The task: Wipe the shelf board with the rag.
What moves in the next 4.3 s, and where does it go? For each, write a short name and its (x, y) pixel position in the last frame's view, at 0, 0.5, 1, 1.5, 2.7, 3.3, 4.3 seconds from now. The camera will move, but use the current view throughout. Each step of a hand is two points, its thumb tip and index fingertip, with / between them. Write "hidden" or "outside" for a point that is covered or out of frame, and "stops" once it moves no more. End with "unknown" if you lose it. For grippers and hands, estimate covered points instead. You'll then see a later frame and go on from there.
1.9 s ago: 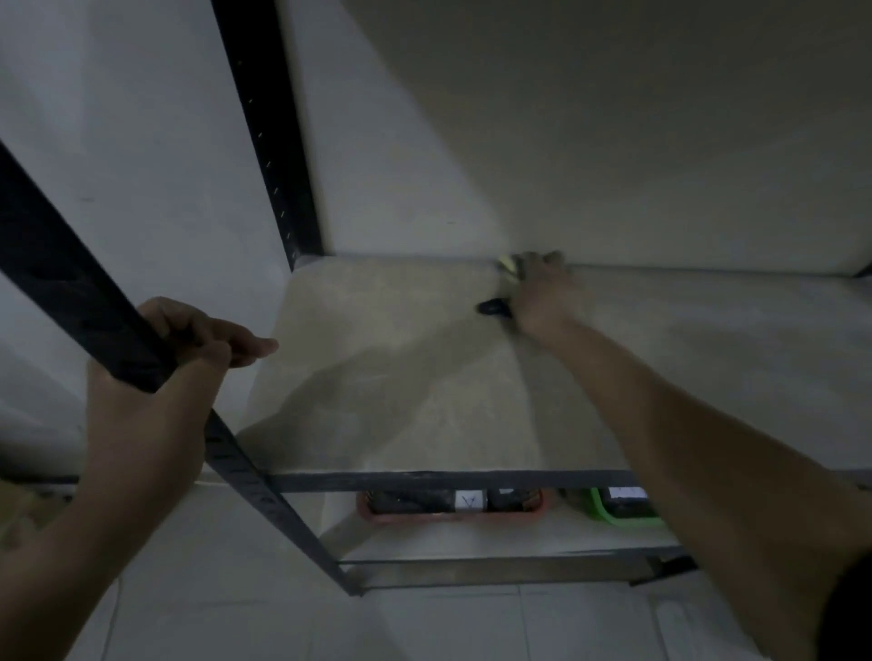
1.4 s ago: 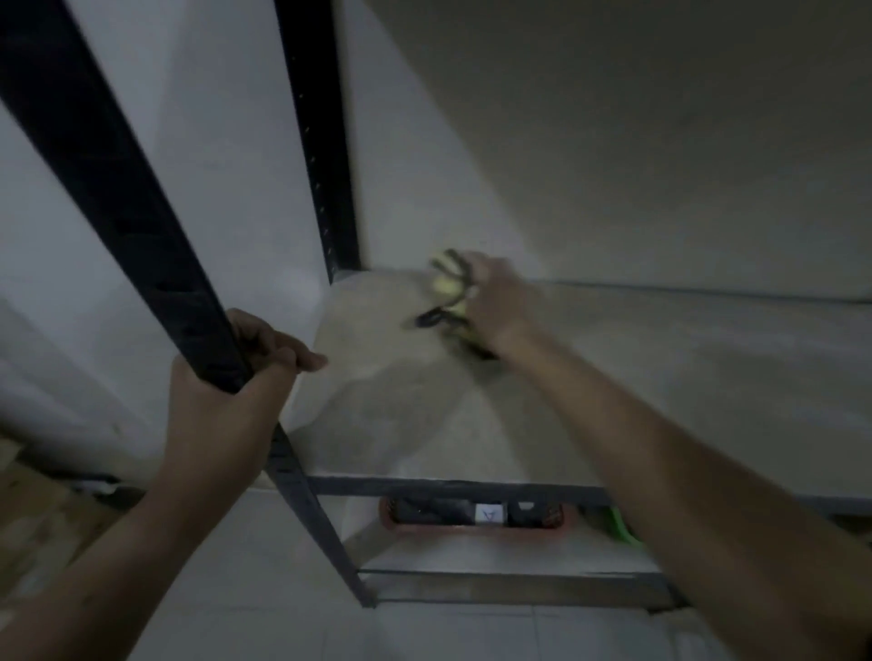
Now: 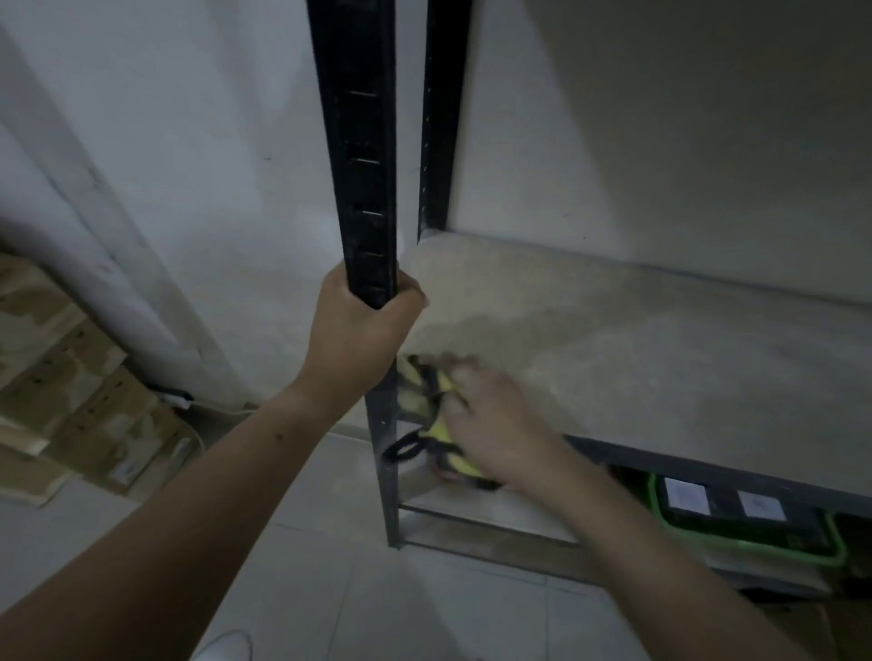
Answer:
yellow rag with black trim: (439, 425) (434, 413) (545, 281) (423, 326) (667, 329) (497, 335) (437, 447)
left hand: (421, 284)/(417, 297) (413, 291)/(388, 298) (412, 281)/(385, 296) (412, 285)/(390, 296) (422, 287)/(421, 295) (415, 279)/(440, 274) (410, 281)/(416, 240)
right hand: (446, 387)/(432, 373) (421, 383)/(398, 357) (553, 263)/(564, 260) (416, 298)/(405, 290) (687, 332)/(695, 316) (521, 325)/(512, 302) (422, 414)/(403, 380)

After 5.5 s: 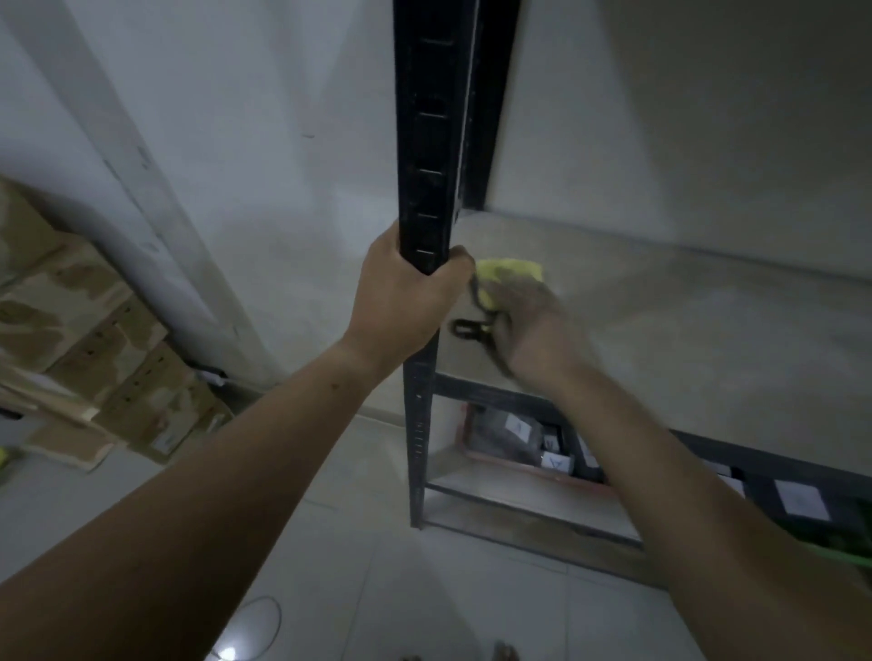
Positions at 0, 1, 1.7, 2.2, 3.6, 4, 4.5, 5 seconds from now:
yellow rag with black trim: (496, 292) (540, 349) (527, 250) (459, 320) (645, 249) (574, 225) (459, 223) (462, 221)
left hand: (460, 251)/(451, 234) (455, 250)/(462, 214) (458, 258)/(448, 243) (458, 257)/(444, 249) (478, 258)/(486, 261) (461, 253)/(483, 232) (460, 252)/(469, 223) (460, 255)/(461, 247)
right hand: (503, 318)/(491, 284) (562, 353)/(537, 305) (531, 234)/(516, 239) (473, 359)/(444, 327) (656, 256)/(659, 226) (556, 242)/(581, 227) (465, 241)/(450, 229) (443, 261)/(443, 250)

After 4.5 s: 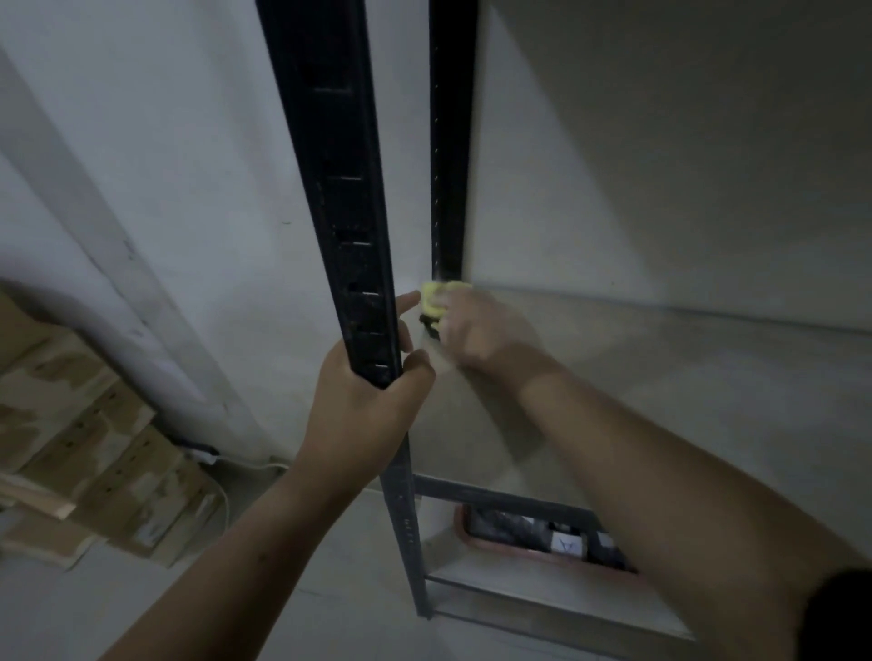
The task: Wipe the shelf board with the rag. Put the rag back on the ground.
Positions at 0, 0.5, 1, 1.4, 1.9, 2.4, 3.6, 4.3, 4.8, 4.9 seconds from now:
yellow rag with black trim: (435, 303) (437, 300) (658, 321) (422, 342) (596, 374) (447, 524) hidden outside outside outside
left hand: (425, 352)/(431, 322) (424, 356)/(425, 346) (422, 359)/(425, 333) (432, 351)/(432, 325) (419, 356)/(425, 311) (427, 349)/(414, 338) unknown
right hand: (441, 322)/(427, 308) (420, 344)/(421, 330) (663, 322)/(674, 304) (424, 333)/(408, 350) (607, 412)/(601, 378) (488, 557)/(436, 504) unknown

